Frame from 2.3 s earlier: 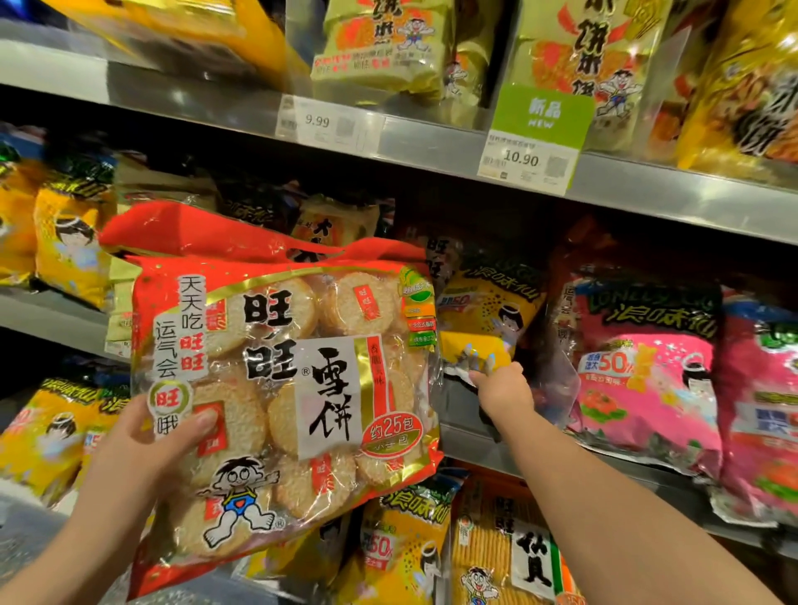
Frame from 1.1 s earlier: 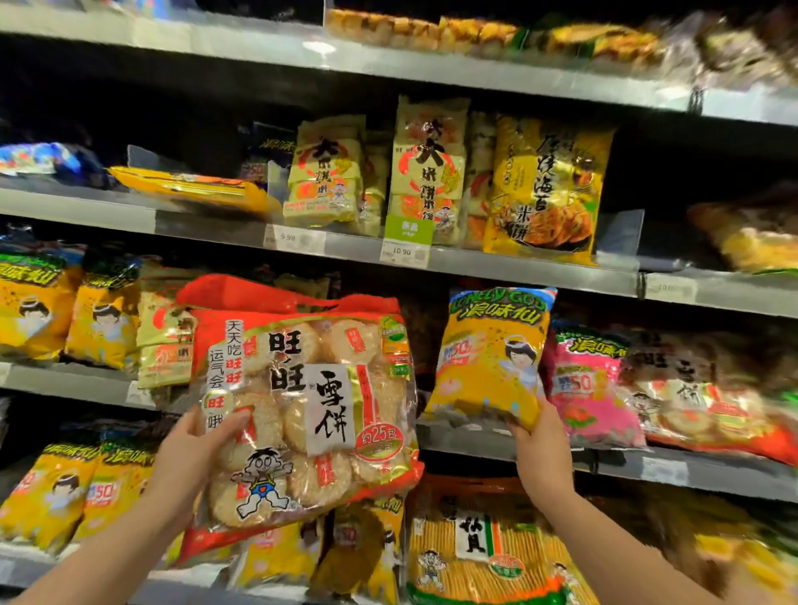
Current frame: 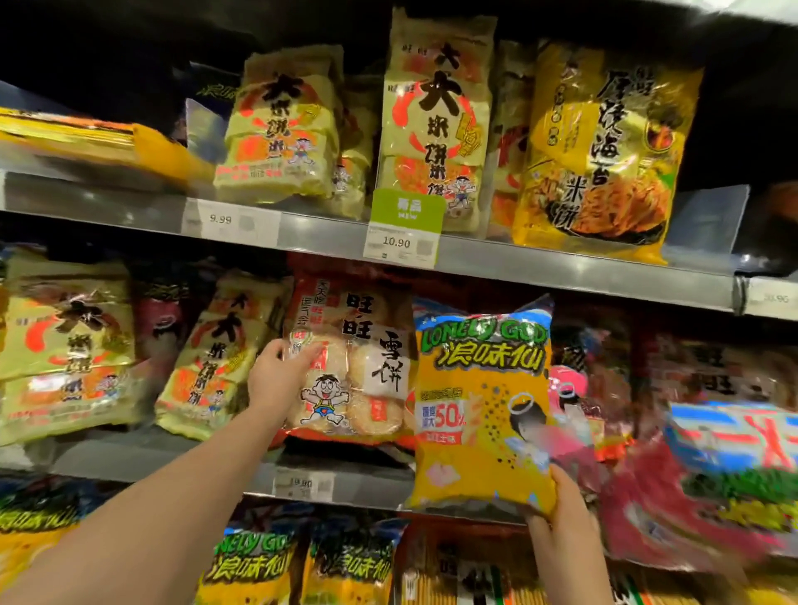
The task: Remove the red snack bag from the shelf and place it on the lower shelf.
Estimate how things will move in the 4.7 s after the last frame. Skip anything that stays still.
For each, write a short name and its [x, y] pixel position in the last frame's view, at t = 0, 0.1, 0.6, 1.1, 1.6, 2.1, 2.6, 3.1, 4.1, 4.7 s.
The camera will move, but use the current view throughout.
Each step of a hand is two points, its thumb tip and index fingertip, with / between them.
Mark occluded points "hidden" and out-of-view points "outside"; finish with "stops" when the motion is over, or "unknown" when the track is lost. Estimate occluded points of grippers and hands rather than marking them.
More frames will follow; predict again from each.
red snow rice cracker bag: [349, 359] [353, 367] [353, 389] [341, 371] [373, 370] stops
yellow Lonely God snack bag: [481, 405] [480, 403] [468, 407] [450, 394] [433, 406] outside outside outside outside outside
left hand: [321, 340]/[289, 348] [318, 347]/[283, 350] [377, 425]/[362, 390] [377, 428]/[383, 382] [367, 416]/[375, 410] outside outside outside outside outside/[116, 603]
right hand: [527, 516]/[528, 460] [538, 518]/[531, 459] [539, 485]/[532, 453] [511, 475]/[511, 445] [483, 486]/[493, 465] outside outside outside outside outside

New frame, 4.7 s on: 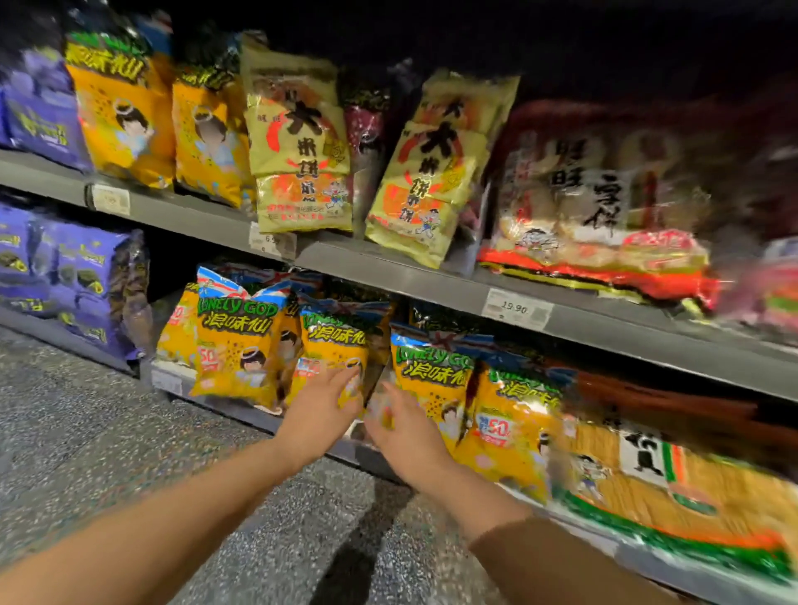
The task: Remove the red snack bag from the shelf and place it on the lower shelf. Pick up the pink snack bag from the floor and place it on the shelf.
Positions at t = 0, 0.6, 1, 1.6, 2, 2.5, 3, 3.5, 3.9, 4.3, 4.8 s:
pink Lonely God snack bag: hidden outside outside outside outside outside hidden hidden [748, 259] [475, 332] [360, 269]
left hand: [366, 396]/[358, 370] outside outside outside outside outside/[749, 467] unknown
right hand: [364, 418]/[374, 381] outside outside outside outside outside outside unknown

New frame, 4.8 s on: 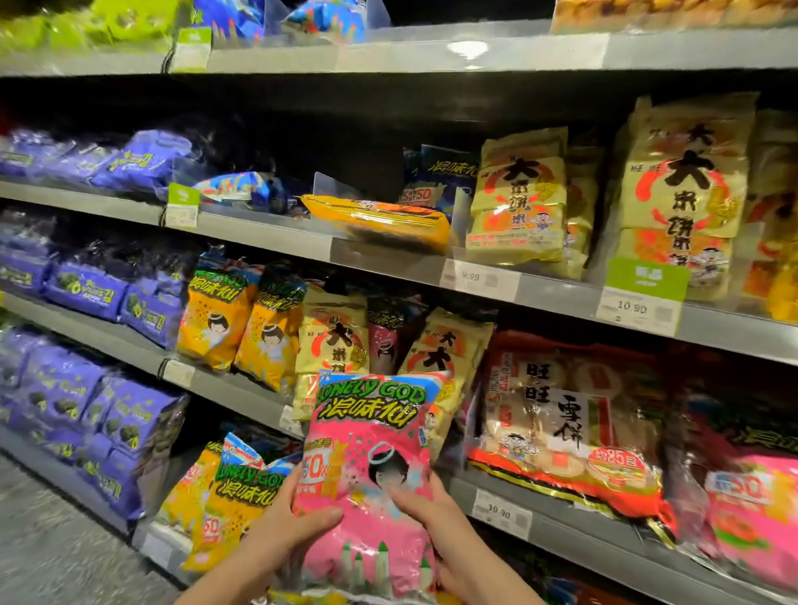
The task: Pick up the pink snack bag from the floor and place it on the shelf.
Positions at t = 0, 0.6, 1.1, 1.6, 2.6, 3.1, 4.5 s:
pink Lonely God snack bag: [368, 484] [248, 389] [243, 388] [284, 371] [346, 355] [348, 353] [457, 370]
pale yellow rice cracker pack: [332, 339] [338, 358] [328, 359] [391, 348] [429, 357] [429, 362] outside
left hand: [347, 543]/[330, 464] [242, 415]/[216, 385] [237, 411]/[207, 384] [282, 395]/[248, 372] [357, 397]/[320, 349] [361, 400]/[326, 347] outside
right hand: [374, 498]/[395, 457] [312, 342]/[354, 340] [325, 355]/[357, 363] [421, 329]/[426, 342] [458, 344]/[459, 363] [458, 344]/[459, 362] outside

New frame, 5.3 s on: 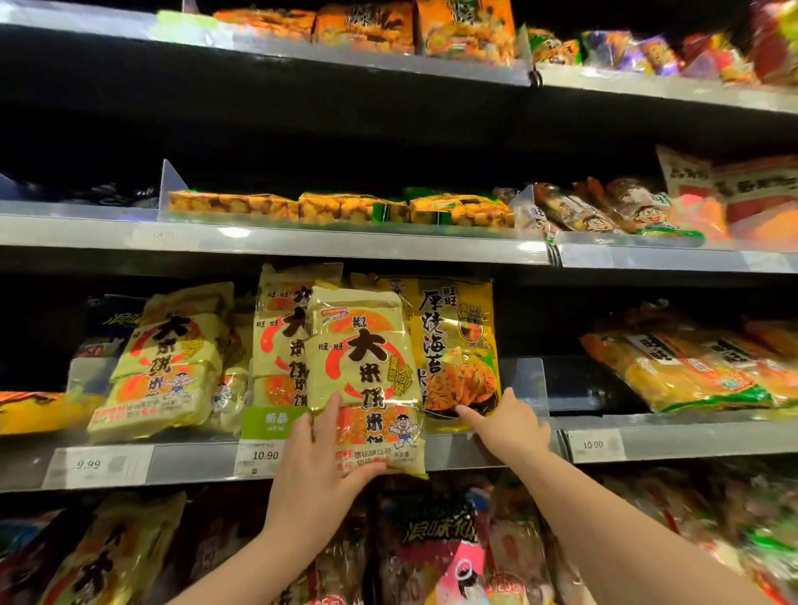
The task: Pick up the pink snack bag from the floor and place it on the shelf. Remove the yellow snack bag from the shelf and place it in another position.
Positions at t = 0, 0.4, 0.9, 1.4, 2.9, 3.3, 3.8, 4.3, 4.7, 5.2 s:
pale yellow rice cracker pack: [364, 380] [361, 376] [345, 357] [400, 360] [398, 351] stops
golden seaweed rice cracker bag: [451, 349] [448, 350] [438, 340] [507, 352] [508, 373] [250, 350] outside outside outside outside
left hand: [387, 456]/[334, 382] [386, 450]/[331, 382] [365, 430]/[311, 363] [423, 428]/[369, 363] [455, 456]/[412, 382] [187, 480]/[148, 381] outside outside [39, 515]/[9, 452] outside
right hand: [457, 400]/[510, 388] [451, 396]/[497, 404] [477, 355]/[489, 368] [553, 387]/[558, 402] [576, 427]/[578, 447] [323, 395]/[335, 401] outside/[45, 365] outside/[56, 369] [49, 517]/[96, 463] outside

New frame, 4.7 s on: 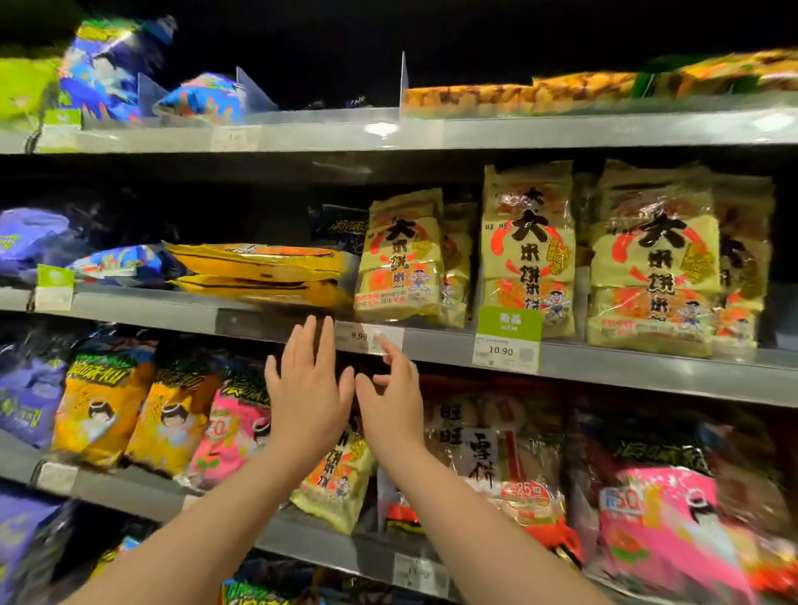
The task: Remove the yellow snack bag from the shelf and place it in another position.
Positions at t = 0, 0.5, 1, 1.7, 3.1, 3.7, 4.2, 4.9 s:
pale yellow rice cracker pack: [337, 474] [337, 474] [345, 432] [348, 434] outside [768, 249] [763, 259] [754, 259]
left hand: [346, 365]/[323, 317] [342, 461]/[309, 421] [338, 499]/[315, 455] [361, 518]/[317, 471] outside/[740, 347] [738, 314]/[732, 255] [751, 326]/[740, 310] [647, 354]/[635, 337]
right hand: [361, 368]/[379, 334] [342, 469]/[369, 440] [338, 481]/[379, 476] [351, 494]/[370, 476] outside outside outside [726, 385]/[715, 362]

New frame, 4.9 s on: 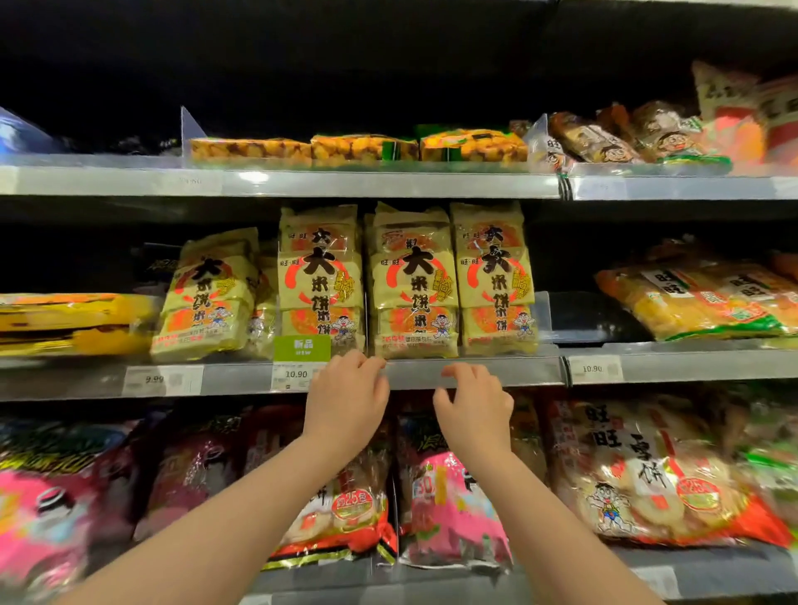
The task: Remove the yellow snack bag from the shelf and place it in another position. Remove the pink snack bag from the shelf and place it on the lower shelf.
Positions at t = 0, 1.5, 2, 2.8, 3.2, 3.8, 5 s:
pink Lonely God snack bag: [449, 493] [437, 461] [234, 484] [179, 483] [173, 489] [140, 493] [123, 500]
pale yellow rice cracker pack: [208, 296] [208, 296] [208, 296] [208, 296] [208, 296] [208, 296] [207, 279]
left hand: [383, 363]/[384, 350] [455, 528]/[397, 489] [223, 525]/[203, 528] [135, 548]/[100, 517] [145, 563]/[109, 524] [117, 466]/[109, 442] [177, 366]/[136, 335]
right hand: [444, 379]/[444, 362] [498, 513]/[484, 505] [274, 539]/[271, 519] outside/[161, 548] outside/[165, 552] [138, 495]/[160, 450] [218, 300]/[229, 305]

